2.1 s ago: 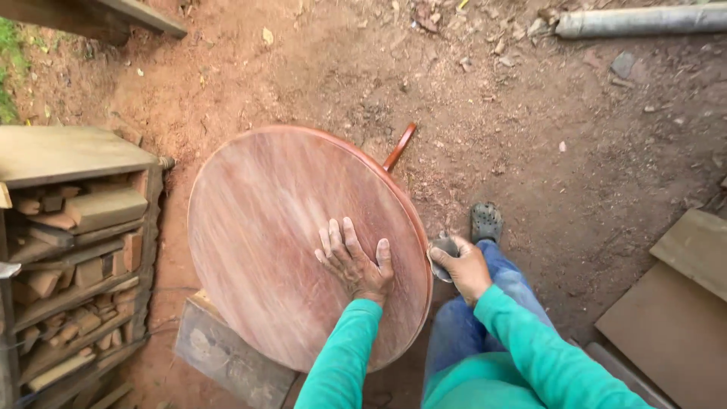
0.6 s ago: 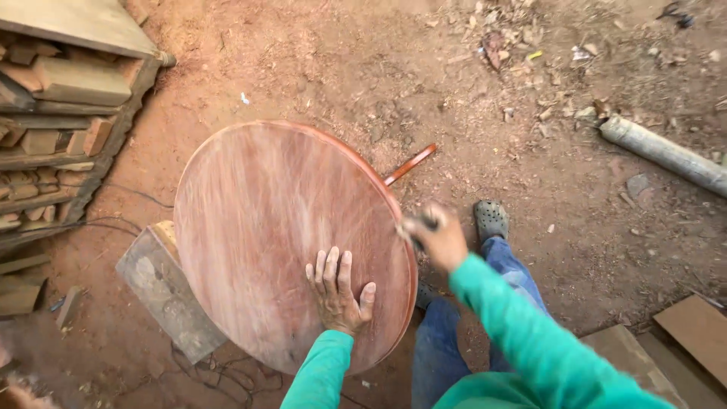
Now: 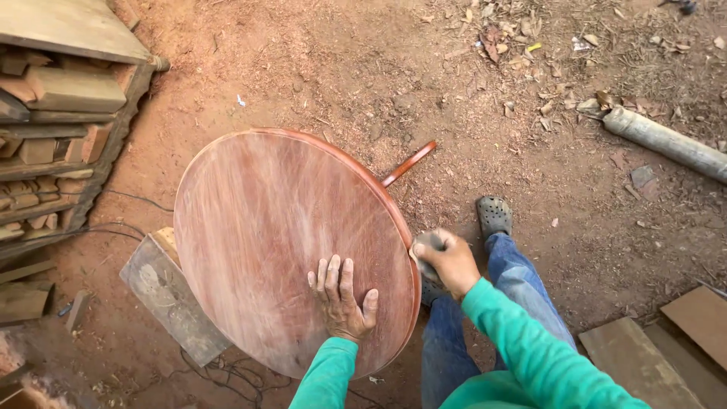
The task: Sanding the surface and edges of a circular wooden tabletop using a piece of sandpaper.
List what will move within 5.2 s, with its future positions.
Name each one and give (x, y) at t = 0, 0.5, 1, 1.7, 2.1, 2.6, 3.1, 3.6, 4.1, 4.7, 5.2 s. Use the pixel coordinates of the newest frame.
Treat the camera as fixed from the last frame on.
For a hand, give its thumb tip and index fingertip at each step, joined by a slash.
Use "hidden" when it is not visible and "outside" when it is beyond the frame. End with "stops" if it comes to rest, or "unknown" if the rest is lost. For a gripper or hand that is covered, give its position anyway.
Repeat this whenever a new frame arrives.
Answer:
folded grey sandpaper: (426, 250) (420, 231) (405, 201) (363, 157) (368, 157) (377, 167) (424, 228) (328, 142) (332, 139) (375, 165) (384, 189)
left hand: (375, 292)/(349, 263) (375, 292)/(349, 263) (375, 291)/(349, 262) (376, 293)/(349, 265) (376, 292)/(349, 264) (376, 289)/(348, 262) (347, 244)/(306, 231) (318, 188)/(278, 190) stops
right hand: (414, 246)/(416, 239) (407, 228)/(408, 219) (396, 203)/(393, 192) (355, 166)/(361, 159) (366, 168)/(372, 163) (374, 176)/(381, 168) (414, 228)/(417, 224) (324, 152)/(326, 142) (327, 153)/(327, 143) (360, 172)/(365, 164) (372, 195)/(378, 190)

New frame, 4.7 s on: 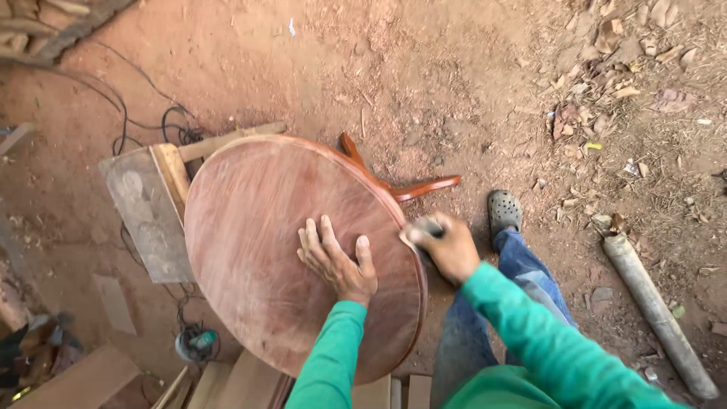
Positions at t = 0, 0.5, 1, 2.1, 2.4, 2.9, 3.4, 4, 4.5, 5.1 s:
folded grey sandpaper: (421, 234) (420, 260) (436, 278) (436, 282) (420, 225) (419, 197) (402, 168) (411, 209) (410, 201) (333, 147)
right hand: (405, 234)/(413, 226) (406, 260)/(414, 258) (433, 281)/(433, 269) (424, 282)/(423, 273) (412, 233)/(411, 229) (407, 204)/(406, 203) (388, 173)/(388, 165) (400, 206)/(398, 202) (401, 203)/(397, 198) (336, 152)/(333, 153)

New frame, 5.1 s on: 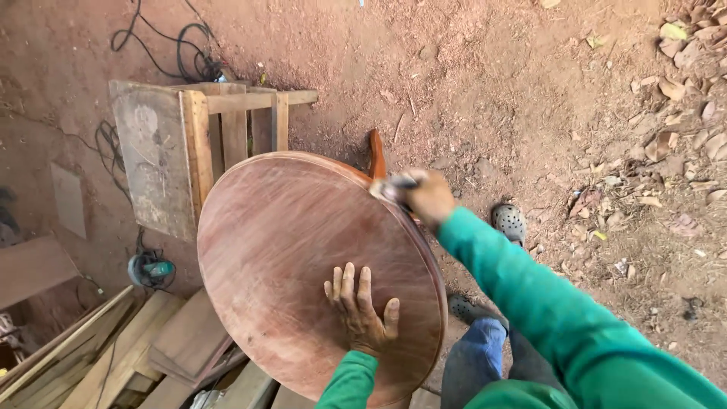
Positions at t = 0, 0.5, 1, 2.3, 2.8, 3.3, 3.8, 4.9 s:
folded grey sandpaper: (394, 187) (396, 184) (414, 194) (407, 199) (393, 188) (378, 170) (350, 159) (302, 150)
left hand: (397, 299)/(366, 270) (399, 298)/(367, 270) (399, 298)/(367, 269) (385, 248)/(336, 238) stops
right hand: (395, 193)/(392, 193) (398, 192)/(388, 185) (411, 207)/(408, 194) (400, 203)/(403, 201) (388, 195)/(392, 192) (372, 177)/(370, 177) (348, 166)/(344, 165) (307, 159)/(300, 155)

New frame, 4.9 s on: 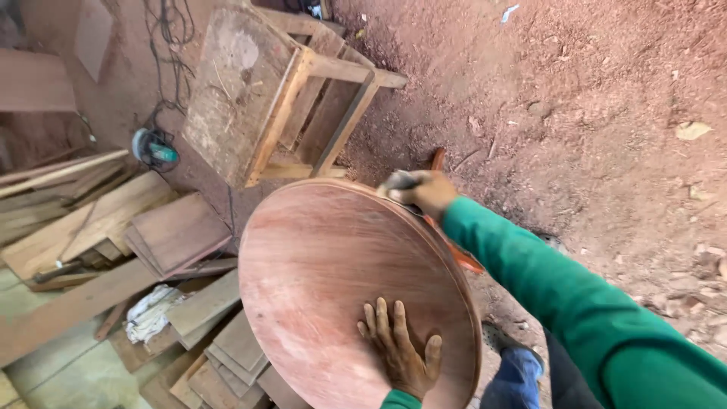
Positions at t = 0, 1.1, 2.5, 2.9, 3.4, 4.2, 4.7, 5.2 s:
folded grey sandpaper: (399, 186) (417, 191) (495, 330) (497, 341) (497, 364) (498, 320) (489, 363) (515, 388)
left hand: (439, 335)/(400, 303) (439, 328)/(398, 299) (433, 328)/(394, 299) (436, 330)/(395, 303) (424, 386)/(390, 352) (423, 388)/(390, 355) (422, 386)/(389, 355) (424, 381)/(388, 354)
right hand: (401, 199)/(394, 188) (414, 201)/(414, 193) (483, 326)/(487, 321) (482, 335)/(491, 334) (480, 354)/(486, 351) (481, 313)/(484, 311) (477, 353)/(480, 356) (496, 378)/(505, 379)

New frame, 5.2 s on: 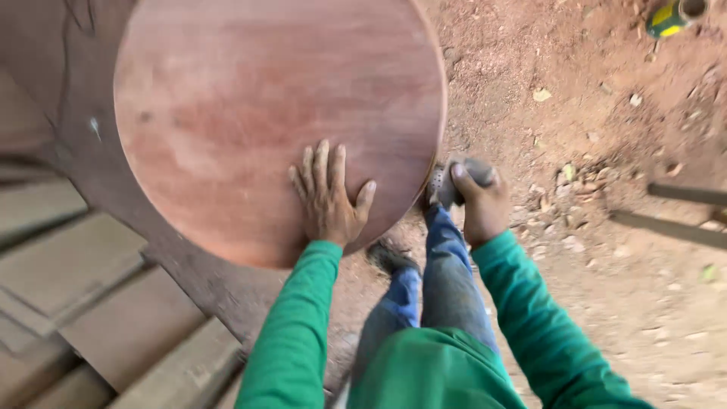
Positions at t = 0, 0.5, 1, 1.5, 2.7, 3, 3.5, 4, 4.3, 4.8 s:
folded grey sandpaper: (466, 177) (437, 224) (430, 265) (453, 202) (438, 169) (434, 169) (424, 183) (396, 212) (420, 187) (398, 213)
left hand: (375, 185)/(341, 151) (417, 281)/(359, 250) (427, 252)/(431, 251) (446, 193)/(444, 197) (434, 158)/(438, 156) (430, 159)/(434, 159) (424, 171)/(428, 174) (403, 198)/(405, 203) (422, 181)/(423, 185) (401, 207)/(401, 211)
right hand: (450, 171)/(457, 173) (435, 219)/(437, 209) (411, 189)/(404, 167) (351, 134)/(303, 115) (345, 132)/(296, 106) (347, 130)/(297, 107) (347, 129)/(296, 108) (350, 125)/(299, 103) (351, 128)/(300, 105) (352, 132)/(301, 108)

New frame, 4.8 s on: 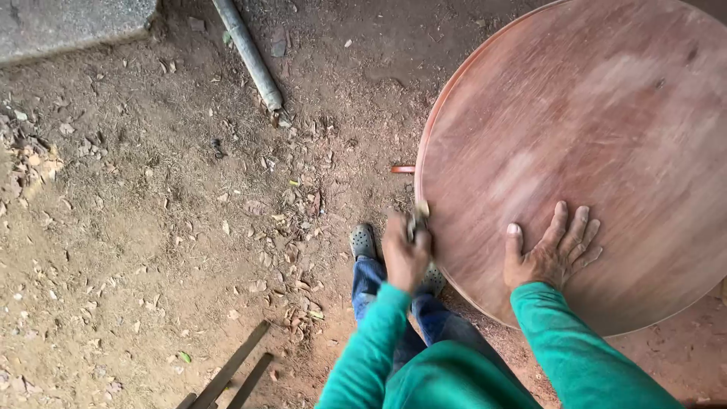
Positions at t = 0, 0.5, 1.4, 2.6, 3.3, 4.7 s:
folded grey sandpaper: (417, 220) (414, 192) (391, 221) (418, 160) (455, 84) (443, 98)
left hand: (419, 225)/(418, 225) (416, 199)/(413, 198) (398, 223)/(394, 211) (421, 162)/(418, 160) (449, 104)/(443, 98) (443, 111)/(438, 104)
right hand: (509, 230)/(562, 204) (510, 232)/(563, 207) (516, 228)/(564, 202) (503, 172)/(564, 163) (500, 180)/(562, 168) (503, 178)/(563, 165)

